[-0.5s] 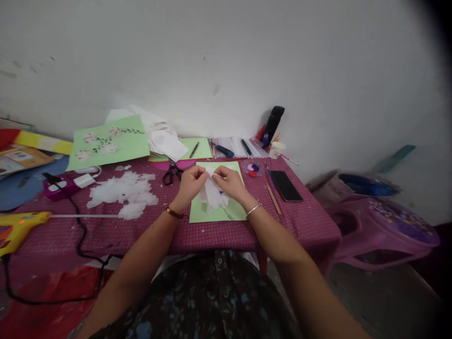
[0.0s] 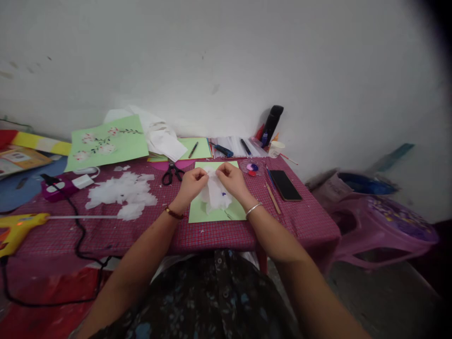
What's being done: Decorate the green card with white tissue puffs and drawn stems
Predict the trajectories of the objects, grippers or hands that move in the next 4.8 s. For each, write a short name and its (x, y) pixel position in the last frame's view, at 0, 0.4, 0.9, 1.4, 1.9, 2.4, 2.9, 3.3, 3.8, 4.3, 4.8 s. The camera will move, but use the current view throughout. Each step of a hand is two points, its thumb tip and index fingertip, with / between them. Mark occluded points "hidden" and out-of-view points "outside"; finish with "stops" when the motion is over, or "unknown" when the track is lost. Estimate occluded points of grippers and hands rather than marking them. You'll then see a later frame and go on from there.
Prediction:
white tissue with purple stains: (215, 192) (213, 194) (213, 187) (210, 192) (210, 193) (210, 194) (209, 195) (212, 190) (211, 182) (210, 188) (209, 188)
left hand: (208, 177)/(207, 180) (206, 176)/(205, 179) (204, 169)/(203, 170) (208, 172)/(205, 170) (207, 174)/(209, 175) (206, 176)/(208, 177) (206, 177)/(205, 181) (204, 175)/(200, 182) (199, 164)/(197, 171) (210, 172)/(204, 169) (207, 175)/(204, 166)

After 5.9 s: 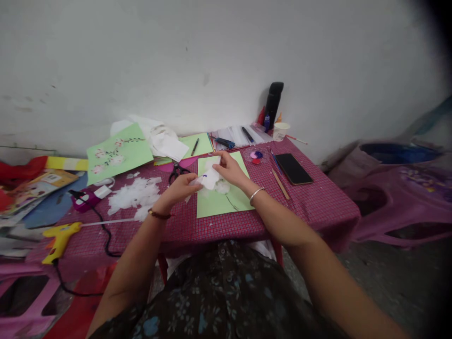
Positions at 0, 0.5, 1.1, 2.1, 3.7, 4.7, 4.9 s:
white tissue with purple stains: (210, 177) (208, 178) (207, 182) (216, 166) (206, 175) stops
left hand: (203, 188)/(200, 189) (209, 184)/(210, 187) (211, 180)/(214, 187) (162, 160)/(161, 160) (187, 163)/(191, 169) (181, 164)/(182, 169) (182, 163)/(183, 171)
right hand: (215, 167)/(212, 156) (217, 177)/(205, 160) (210, 178)/(208, 174) (217, 166)/(217, 162) (214, 168)/(213, 166) (217, 160)/(224, 168) (218, 160)/(225, 168)

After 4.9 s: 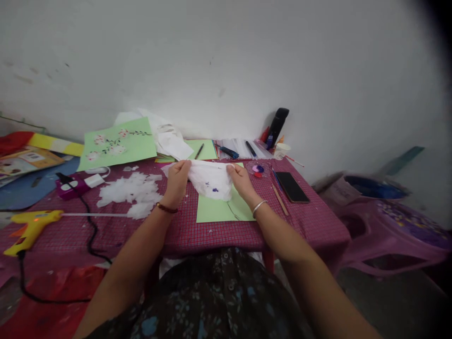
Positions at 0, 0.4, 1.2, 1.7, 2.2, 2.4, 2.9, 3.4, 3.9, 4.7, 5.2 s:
white tissue with purple stains: (210, 179) (211, 179) (219, 180) (203, 169) (197, 167) (202, 172) (217, 169) stops
left hand: (191, 162)/(190, 170) (191, 157)/(196, 169) (212, 179)/(213, 177) (196, 166)/(193, 165) (187, 163)/(187, 162) (196, 166)/(194, 165) (208, 175)/(208, 177) (211, 177)/(209, 177) stops
right hand: (227, 165)/(231, 174) (230, 163)/(230, 171) (230, 162)/(230, 169) (217, 171)/(219, 176) (202, 189)/(201, 181) (199, 188)/(200, 189) (210, 175)/(210, 178) (211, 176)/(213, 177) stops

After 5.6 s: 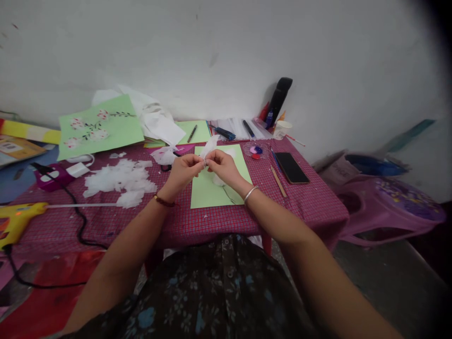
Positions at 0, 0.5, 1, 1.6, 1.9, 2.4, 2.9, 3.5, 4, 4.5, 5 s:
white tissue with purple stains: (209, 150) (207, 151) (202, 159) (204, 159) (202, 160) (205, 160) (207, 161) (204, 181) stops
left hand: (206, 164)/(204, 167) (203, 162)/(202, 166) (203, 161)/(198, 163) (192, 163)/(193, 161) (189, 160)/(191, 158) (202, 164)/(201, 166) (197, 167)/(197, 170) (209, 170)/(204, 171) (208, 169)/(206, 173) (205, 169)/(206, 172) (203, 171)/(206, 172)
right hand: (205, 161)/(208, 162) (205, 161)/(208, 161) (204, 169)/(202, 168) (210, 153)/(211, 158) (207, 154)/(207, 161) (207, 160)/(207, 161) (212, 152)/(216, 162) (206, 164)/(212, 170) stops

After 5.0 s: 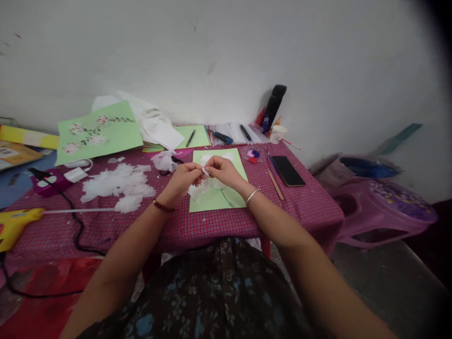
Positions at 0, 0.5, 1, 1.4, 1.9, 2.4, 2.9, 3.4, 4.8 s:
white tissue with purple stains: (201, 185) (202, 185) (200, 185) (201, 185) (201, 182) (201, 181) (203, 171) (202, 174) (202, 161)
left hand: (201, 175)/(205, 176) (206, 172)/(206, 176) (204, 172)/(202, 176) (205, 172)/(204, 177) (206, 171)/(205, 175) (204, 171)/(203, 175) (194, 165)/(192, 166) (197, 155)/(194, 162) (198, 161)/(194, 159)
right hand: (204, 169)/(208, 170) (205, 168)/(208, 169) (203, 168)/(208, 171) (204, 171)/(208, 170) (208, 167)/(210, 168) (206, 166)/(211, 169) (213, 157)/(217, 160) (209, 160)/(213, 163) (202, 166)/(203, 165)

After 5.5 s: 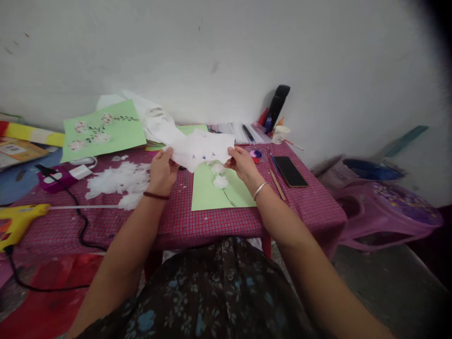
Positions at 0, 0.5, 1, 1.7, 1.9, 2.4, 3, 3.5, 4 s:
white tissue with purple stains: (201, 151) (219, 153) (240, 151) (208, 176) (209, 177) (218, 168) (217, 170) stops
left hand: (173, 148)/(171, 149) (170, 148)/(166, 152) (151, 158)/(147, 156) (212, 152)/(209, 157) (212, 159)/(210, 162) (220, 161)/(219, 173) (217, 162)/(212, 168) (216, 161)/(214, 166) (214, 160)/(211, 168)
right hand: (225, 146)/(231, 153) (241, 138)/(246, 146) (249, 138)/(253, 143) (217, 163)/(220, 164) (215, 162)/(219, 161) (223, 160)/(219, 157) (222, 161)/(216, 159) (217, 162)/(212, 162) (218, 162)/(208, 160)

